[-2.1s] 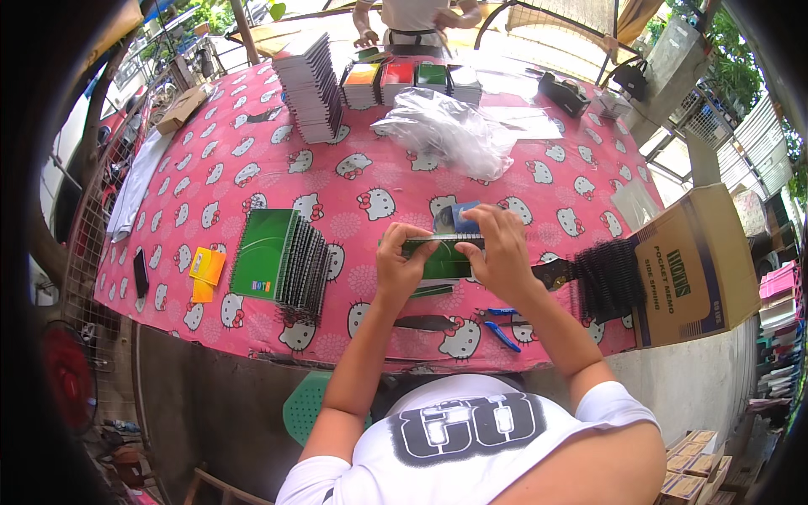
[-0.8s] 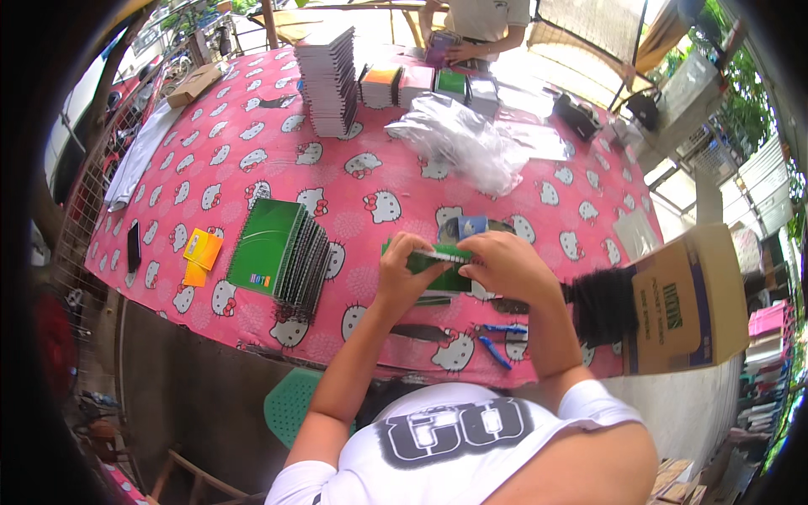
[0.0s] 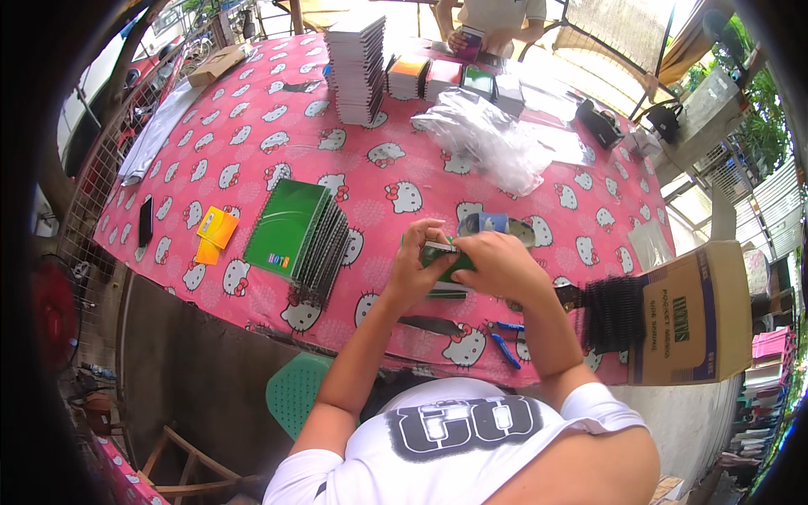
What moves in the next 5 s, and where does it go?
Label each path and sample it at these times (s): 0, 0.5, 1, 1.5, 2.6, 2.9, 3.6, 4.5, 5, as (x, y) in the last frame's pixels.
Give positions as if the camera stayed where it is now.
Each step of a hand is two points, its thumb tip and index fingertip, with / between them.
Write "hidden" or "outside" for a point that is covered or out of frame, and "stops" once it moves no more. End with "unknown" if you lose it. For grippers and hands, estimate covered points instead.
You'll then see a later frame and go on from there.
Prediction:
green spiral notebook: (444, 256) (434, 258) (464, 257) (468, 236) (279, 228) (283, 224) stops
blue-handled cutting pliers: (504, 337) (504, 337) (503, 332) (480, 286) (505, 352) stops
left hand: (453, 258)/(442, 229) (429, 255)/(429, 233) (446, 255)/(439, 243) (449, 261)/(451, 252) (210, 254)/(229, 224) (223, 239)/(238, 227) (415, 247)/(392, 203) (471, 260)/(468, 256) (475, 263)/(470, 250)
right hand: (459, 274)/(463, 256) (441, 276)/(448, 255) (492, 333)/(503, 306) (470, 298)/(486, 264) (308, 191)/(305, 169) (313, 191)/(323, 159) (483, 257)/(496, 248) (569, 291)/(576, 287) (485, 254)/(489, 251)

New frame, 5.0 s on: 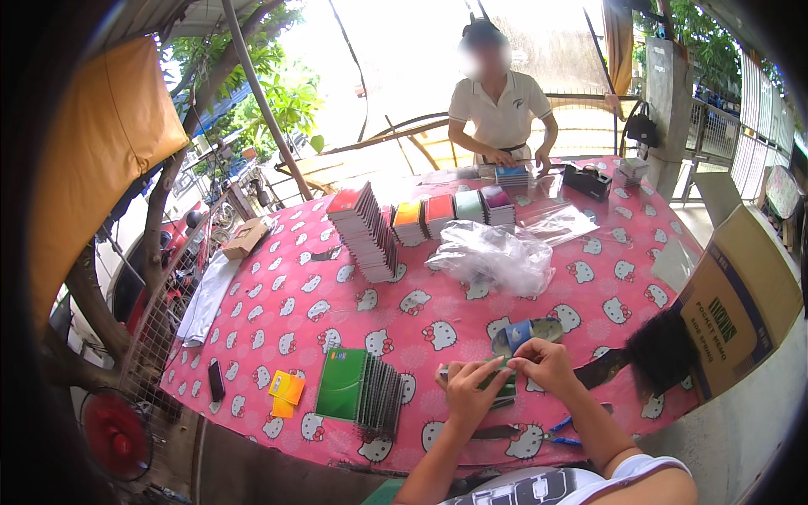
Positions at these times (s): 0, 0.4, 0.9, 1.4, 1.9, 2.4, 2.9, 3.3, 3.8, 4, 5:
green spiral notebook: (477, 372) (480, 375) (480, 375) (481, 374) (484, 374) (491, 372) (488, 372) (491, 369) (491, 356) (486, 359) (339, 380)
blue-handled cutting pliers: (561, 433) (561, 433) (561, 433) (561, 433) (561, 433) (561, 433) (561, 433) (561, 433) (563, 427) (517, 402) (552, 423)
blue slide sandal: (526, 335) (526, 335) (526, 335) (526, 335) (529, 324) (528, 342) (508, 326) (524, 315) (546, 340) stops
left hand: (506, 372)/(499, 363) (507, 370)/(499, 362) (497, 373)/(491, 368) (493, 377)/(490, 371) (504, 378)/(492, 367) (508, 373)/(495, 353) (472, 369)/(465, 357) (464, 375)/(459, 361) (483, 363)/(471, 360) (482, 379)/(473, 377) (310, 393)/(306, 395)
right hand: (512, 361)/(516, 357) (517, 371)/(519, 364) (516, 368)/(517, 362) (506, 371)/(516, 365) (551, 340)/(548, 318) (537, 348)/(535, 335) (521, 345)/(512, 331) (544, 336)/(539, 310) (560, 438)/(562, 412) (516, 415)/(522, 385) (522, 381)/(534, 366)

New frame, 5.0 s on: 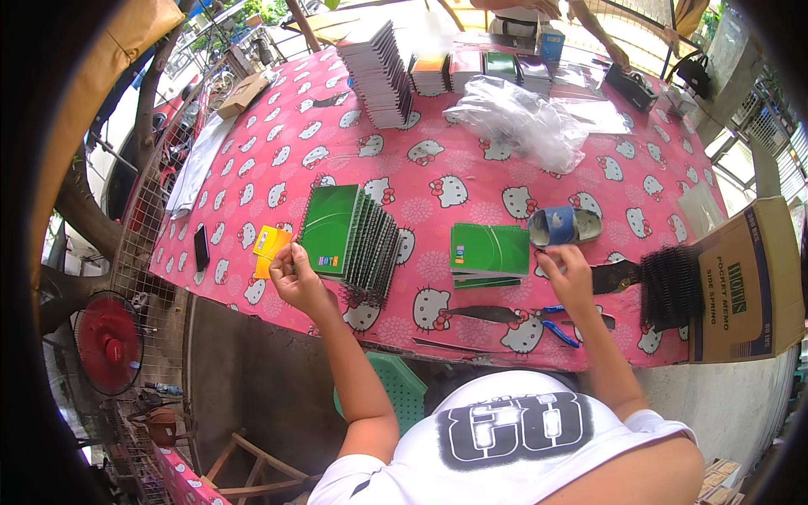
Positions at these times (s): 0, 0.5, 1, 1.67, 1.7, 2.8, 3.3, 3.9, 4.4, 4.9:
green spiral notebook: (490, 249) (515, 245) (500, 246) (505, 246) (506, 245) (497, 237) (500, 232) (508, 236) (512, 243) (515, 239)
left hand: (293, 247)/(289, 249) (390, 245)/(358, 217) (512, 249)/(506, 239) (519, 249)/(513, 244) (520, 248)/(514, 243) (527, 258)/(517, 247) (523, 258)/(521, 241) (514, 251)/(517, 242) (513, 254)/(513, 248) (525, 254)/(514, 234)
right hand: (534, 263)/(548, 251) (528, 239)/(545, 231) (532, 260)/(549, 238) (645, 277)/(651, 272) (645, 277)/(652, 273) (544, 251)/(541, 248) (542, 258)/(546, 240) (532, 247)/(538, 241) (542, 245)/(547, 239) (593, 231)/(593, 214)

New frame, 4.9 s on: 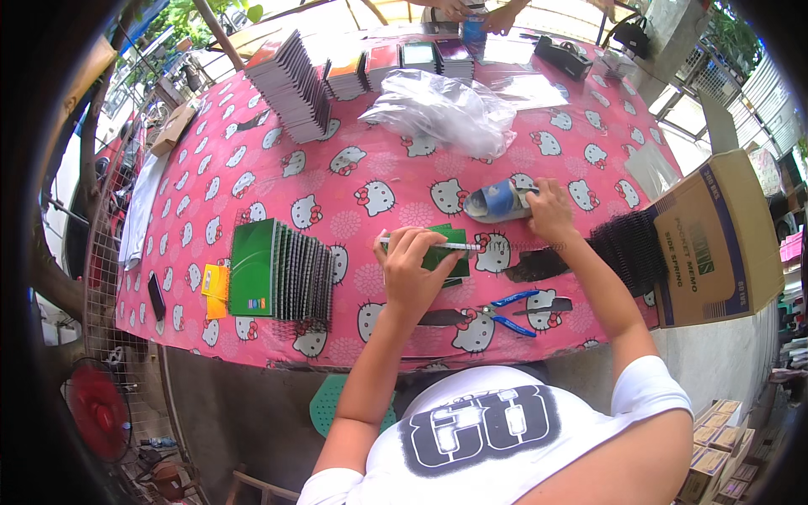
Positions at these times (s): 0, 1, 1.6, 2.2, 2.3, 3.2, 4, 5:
green spiral notebook: (432, 250) (425, 249) (433, 246) (420, 220) (417, 223) (240, 252) (253, 266) (253, 266)
green spiral notebook: (442, 237) (442, 237) (442, 237) (442, 237) (442, 237) (442, 237) (445, 250) (418, 245)
blue-handled cutting pliers: (506, 312) (506, 312) (506, 312) (455, 277) (455, 281) hidden (518, 318) (518, 318)
blue slide sandal: (502, 201) (452, 203) (516, 213) stops
left hand: (457, 255)/(441, 236) (406, 246)/(395, 225) (409, 250)/(399, 234) (416, 255)/(408, 249) (411, 257)/(405, 251) (203, 341)/(200, 309) (248, 314)/(213, 292) (446, 247)/(439, 241)
right hand: (534, 211)/(531, 194) (476, 205)/(467, 190) (533, 246)/(537, 217) (461, 299)/(470, 254) (458, 303)/(464, 261) (265, 217)/(258, 180) (458, 246)/(477, 234) (458, 252)/(464, 232)

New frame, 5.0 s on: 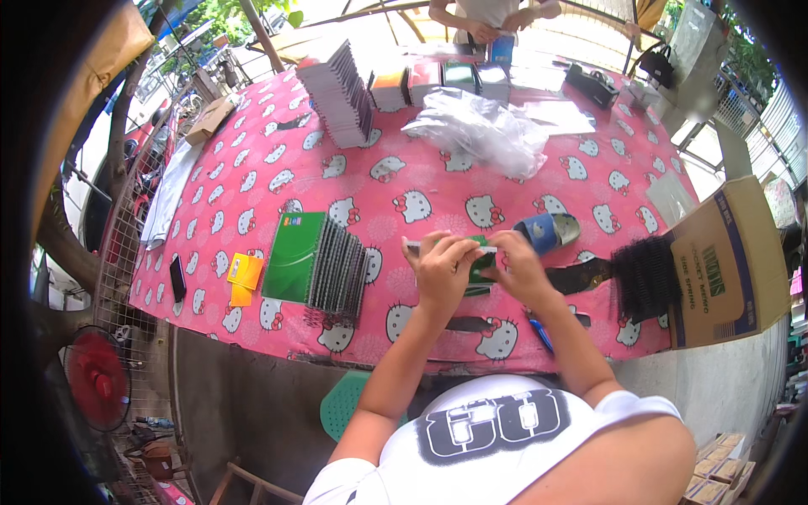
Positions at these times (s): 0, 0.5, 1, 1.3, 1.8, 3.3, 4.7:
green spiral notebook: (454, 252) (451, 264) (452, 267) (446, 273) (423, 328) (481, 363) (478, 408)
left hand: (480, 257)/(475, 251) (493, 248)/(488, 245) (496, 246)/(488, 244) (502, 251)/(496, 253) (478, 282)/(472, 281) (496, 319)/(492, 322) (473, 436)/(472, 435)
right hand: (489, 264)/(496, 245) (621, 267)/(624, 261) (559, 243)/(562, 232) (521, 254)/(514, 241) (486, 280)/(477, 276) (492, 316)/(487, 308) (483, 349)/(478, 348)

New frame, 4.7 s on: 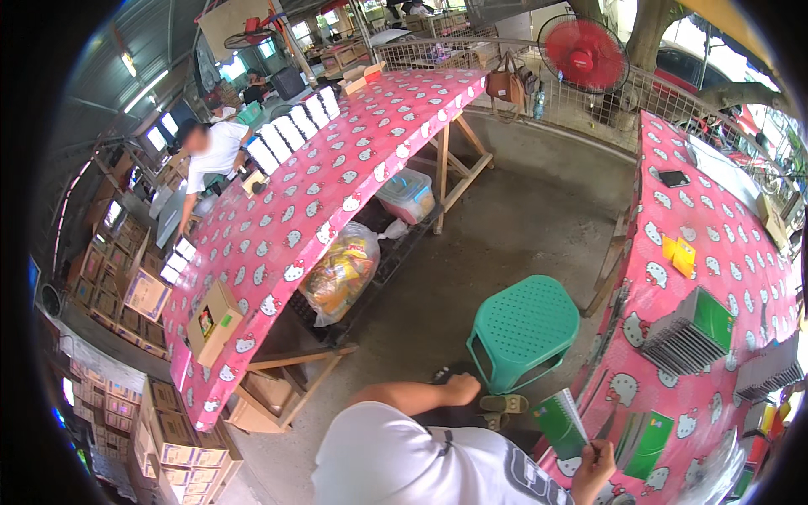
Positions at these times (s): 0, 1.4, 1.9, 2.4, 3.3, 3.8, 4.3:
green spiral notebook: (563, 424) (636, 437) (661, 449) (653, 451) stops
blue slide sandal: outside outside outside outside (656, 483) (674, 481) (675, 445)
left hand: (469, 393)/(468, 392) (622, 446)/(643, 439) (660, 447)/(667, 447) (645, 457)/(658, 449) (646, 457)/(663, 444) (660, 438)/(674, 427) (665, 423)/(680, 417)
right hand: (585, 444)/(588, 440) (633, 472)/(638, 472) (652, 472)/(658, 477) outside (645, 500)/(662, 494) (660, 483)/(678, 473) (665, 472)/(682, 460)

